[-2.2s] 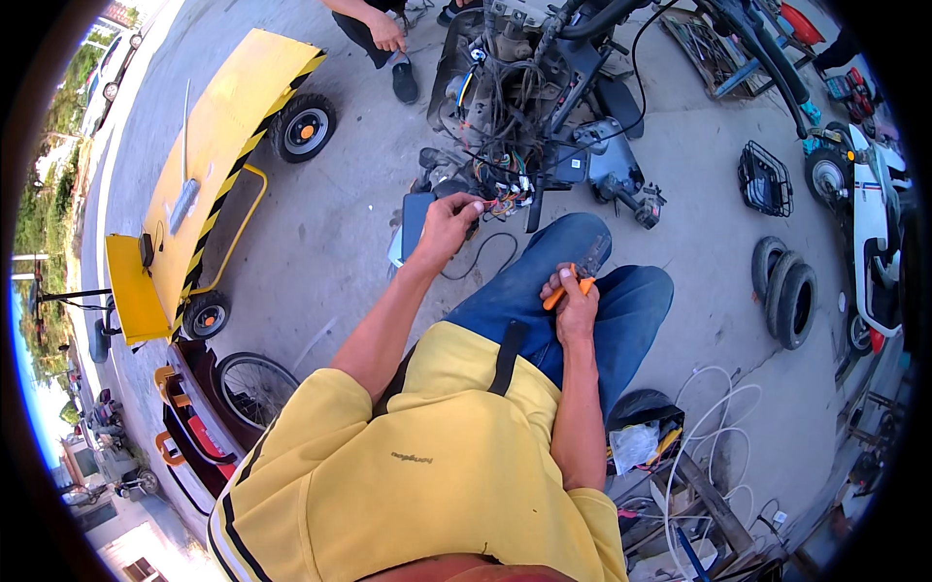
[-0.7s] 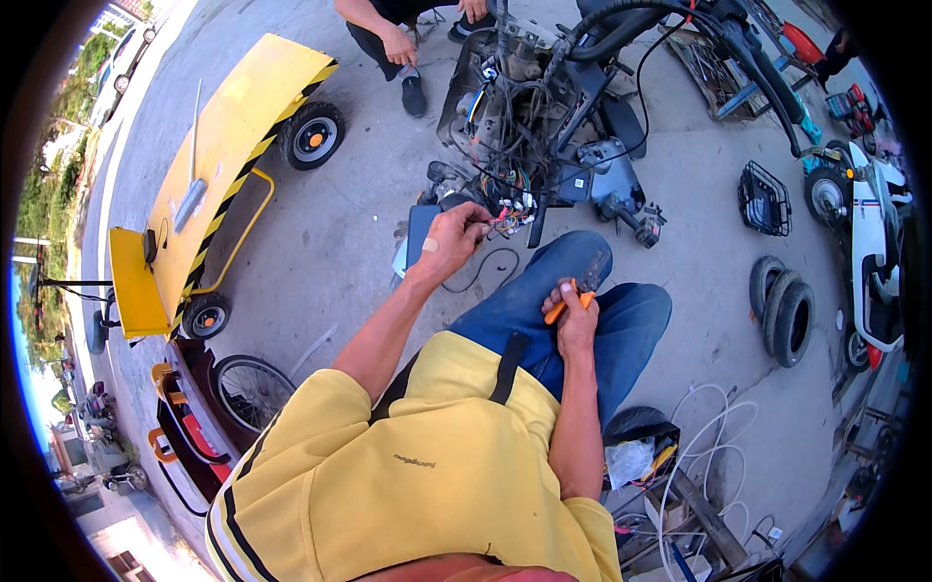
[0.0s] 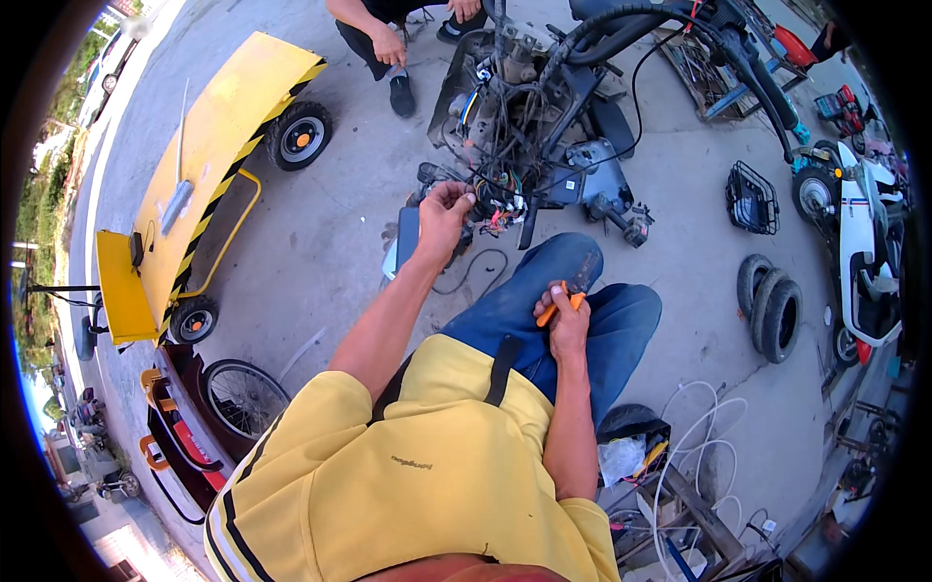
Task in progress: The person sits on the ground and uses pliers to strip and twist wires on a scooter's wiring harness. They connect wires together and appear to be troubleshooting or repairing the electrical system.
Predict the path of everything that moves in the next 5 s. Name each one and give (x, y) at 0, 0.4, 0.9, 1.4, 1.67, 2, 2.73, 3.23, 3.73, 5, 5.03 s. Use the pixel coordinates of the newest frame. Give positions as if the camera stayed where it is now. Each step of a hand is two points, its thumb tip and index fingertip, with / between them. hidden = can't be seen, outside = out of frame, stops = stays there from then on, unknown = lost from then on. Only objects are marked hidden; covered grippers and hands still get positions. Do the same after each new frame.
orange-handled wire stripper pliers: (565, 298) (564, 294) (556, 284) (552, 284) (552, 283) (557, 302) (642, 378) (639, 373) (629, 408) (662, 426) (658, 426)
thin reddish wire scrap: hidden hidden hidden hidden hidden hidden hidden hidden (711, 309) (654, 265) (652, 259)
left hand: (472, 197)/(471, 192) (474, 203)/(473, 194) (470, 202)/(471, 198) (460, 186)/(456, 180) (450, 160)/(444, 143) (437, 163)/(430, 167) (487, 235)/(485, 241) (540, 323)/(534, 317) (614, 325)/(607, 317) (644, 269)/(638, 268) (647, 263)/(641, 262)
right hand: (555, 287)/(551, 287) (552, 286)/(548, 286) (537, 286)/(537, 286) (532, 289)/(533, 289) (532, 290)/(533, 289) (546, 302)/(545, 300) (661, 382)/(658, 368) (660, 381)/(659, 366) (660, 412)/(654, 394) (679, 414)/(674, 402) (679, 417)/(674, 404)

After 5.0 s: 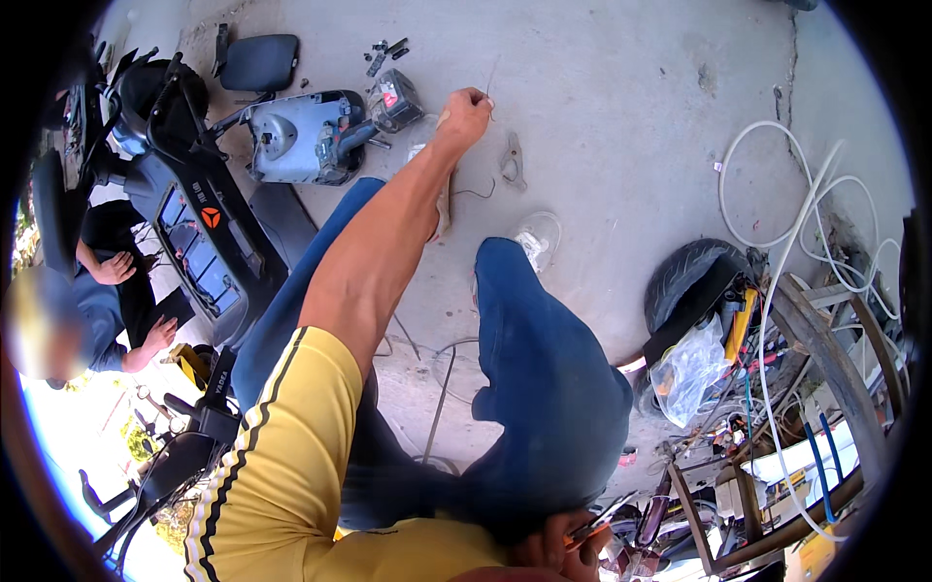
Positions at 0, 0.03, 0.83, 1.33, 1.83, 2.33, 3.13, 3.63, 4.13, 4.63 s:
orange-handled wire stripper pliers: (587, 534) (585, 530) (583, 536) (547, 495) outside outside (380, 550) stops
thin reddish wire scrap: (491, 81) (474, 84) (541, 153) (541, 153) hidden hidden hidden hidden hidden hidden
short black wire piece: (476, 192) (476, 192) (488, 190) (445, 298) outside outside (309, 567) (265, 516) (236, 479) (239, 481)
left hand: (487, 102)/(483, 106) (477, 96)/(473, 100) (476, 193)/(482, 190) (447, 299)/(452, 292) outside/(367, 573) outside/(319, 573) (316, 547)/(307, 553) (265, 502)/(270, 500) (231, 459)/(221, 457) (246, 471)/(239, 474)
right hand: (596, 535)/(557, 541) (594, 542)/(554, 548) (581, 562)/(550, 560) (499, 516)/(499, 501) outside outside (324, 578)/(306, 577) (263, 508)/(265, 500) (241, 468)/(241, 463) (244, 468)/(242, 463)

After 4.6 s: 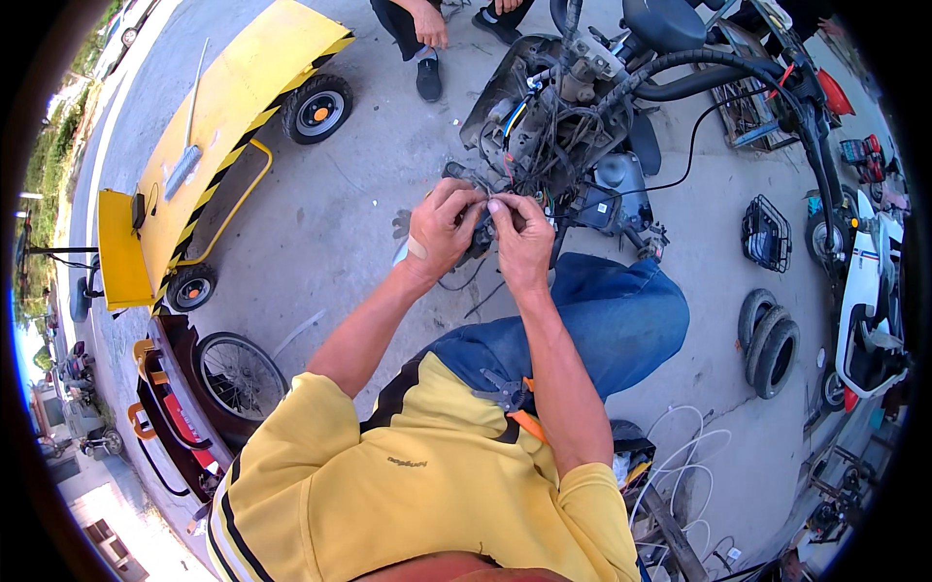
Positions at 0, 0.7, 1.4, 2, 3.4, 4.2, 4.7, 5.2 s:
short black wire piece: (488, 201) (496, 198) (530, 228) (498, 223) (480, 218) (484, 197) (489, 198) (481, 205)
scooter wiring harness bundle: (510, 202) (519, 199) (531, 220) (524, 211) (511, 205) (512, 195) stops
left hand: (477, 204)/(477, 196) (477, 202)/(477, 192) (499, 212)/(508, 221) (470, 221)/(472, 220) (465, 210)/(461, 207) (475, 198)/(471, 191) (473, 206)/(482, 198) (474, 198)/(473, 192)
right hand: (492, 206)/(492, 201) (507, 201)/(503, 198) (571, 206)/(572, 204) (535, 203)/(534, 203) (492, 223)/(489, 225) (491, 202)/(487, 198) (491, 207)/(491, 202) (490, 213)/(487, 206)

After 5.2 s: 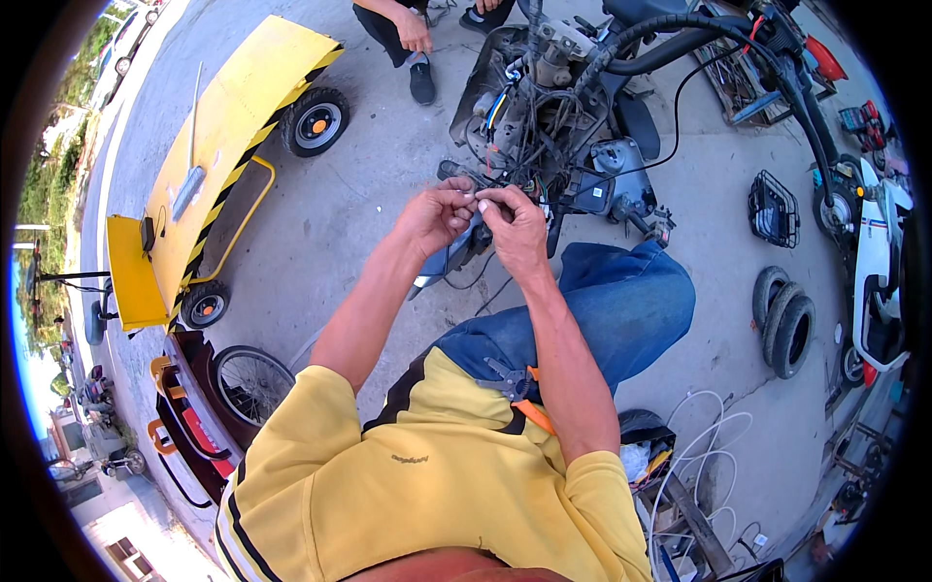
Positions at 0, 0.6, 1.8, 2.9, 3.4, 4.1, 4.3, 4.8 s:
scooter wiring harness bundle: (508, 185) (508, 184) (511, 185) (511, 189) (518, 191) (521, 199) stops
left hand: (467, 193)/(466, 187) (472, 200)/(465, 197) (473, 205)/(469, 201) (473, 200)/(475, 209) (461, 199)/(457, 212) (455, 194)/(453, 185) (449, 181)/(452, 189) (460, 195)/(458, 182)

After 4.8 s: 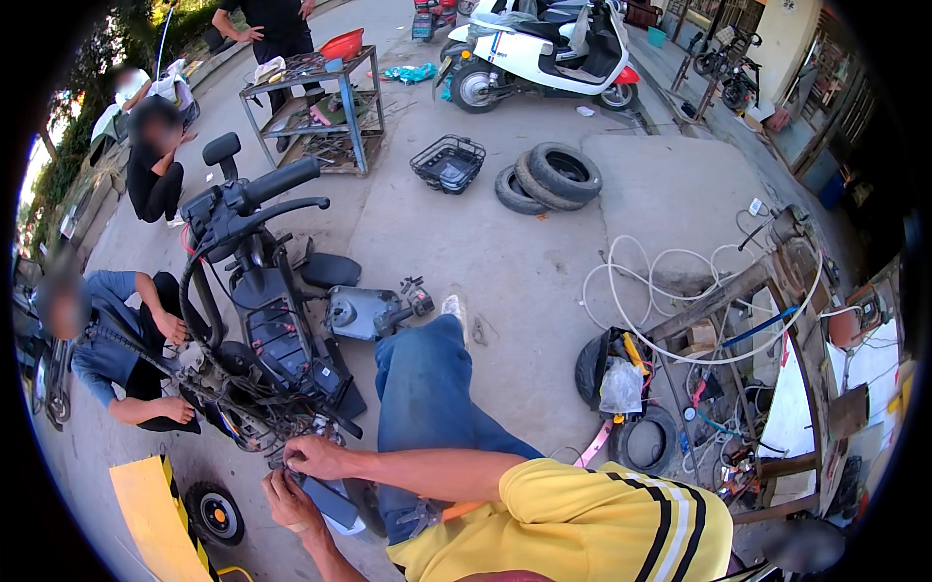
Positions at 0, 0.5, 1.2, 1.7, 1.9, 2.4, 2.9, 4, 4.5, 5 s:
left hand: (286, 474)/(276, 470) (279, 472)/(286, 470) (273, 467)/(280, 472) (280, 465)/(270, 462) (275, 453)/(281, 449) (288, 461)/(281, 455) (285, 462)/(278, 457) (288, 467)/(285, 465) (297, 453)/(303, 459) (293, 453)/(301, 465)
right hand: (292, 463)/(290, 461) (290, 464)/(289, 463) (289, 462)/(289, 460) (287, 458)/(287, 456) (286, 462)/(285, 458) (287, 459)/(283, 455) (287, 456)/(284, 452) (294, 459)/(293, 455) (309, 451)/(307, 447) (310, 454)/(310, 451)

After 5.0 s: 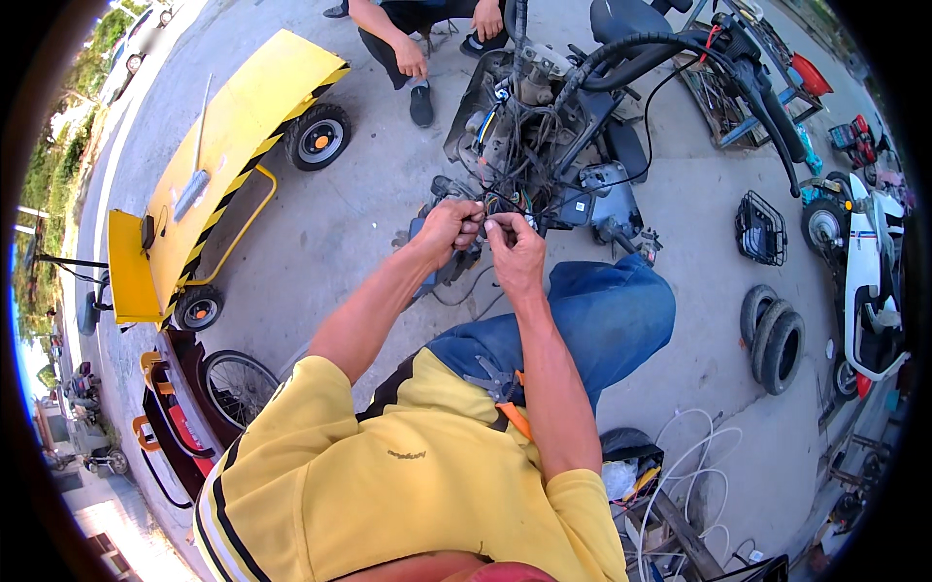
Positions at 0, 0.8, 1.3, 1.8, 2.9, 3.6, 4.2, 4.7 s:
orange-handled wire stripper pliers: (504, 391) (504, 391) (504, 391) (504, 391) (504, 391) (504, 391) (509, 392) (532, 396)
short black wire piece: (484, 223) (484, 223) (483, 228) (488, 229) (504, 225) (504, 221) hidden hidden
left hand: (477, 204)/(470, 218) (480, 209)/(481, 217) (462, 195)/(460, 201) (462, 194)/(464, 201) (478, 211)/(478, 210) (479, 215)/(479, 217) (484, 215)/(485, 213) (488, 215)/(486, 209)
right hand: (490, 224)/(491, 222) (486, 227)/(485, 229) (501, 243)/(503, 240) (510, 242)/(504, 248) (550, 224)/(554, 228) (527, 218)/(530, 210) (514, 437)/(547, 390) (530, 426)/(544, 384)

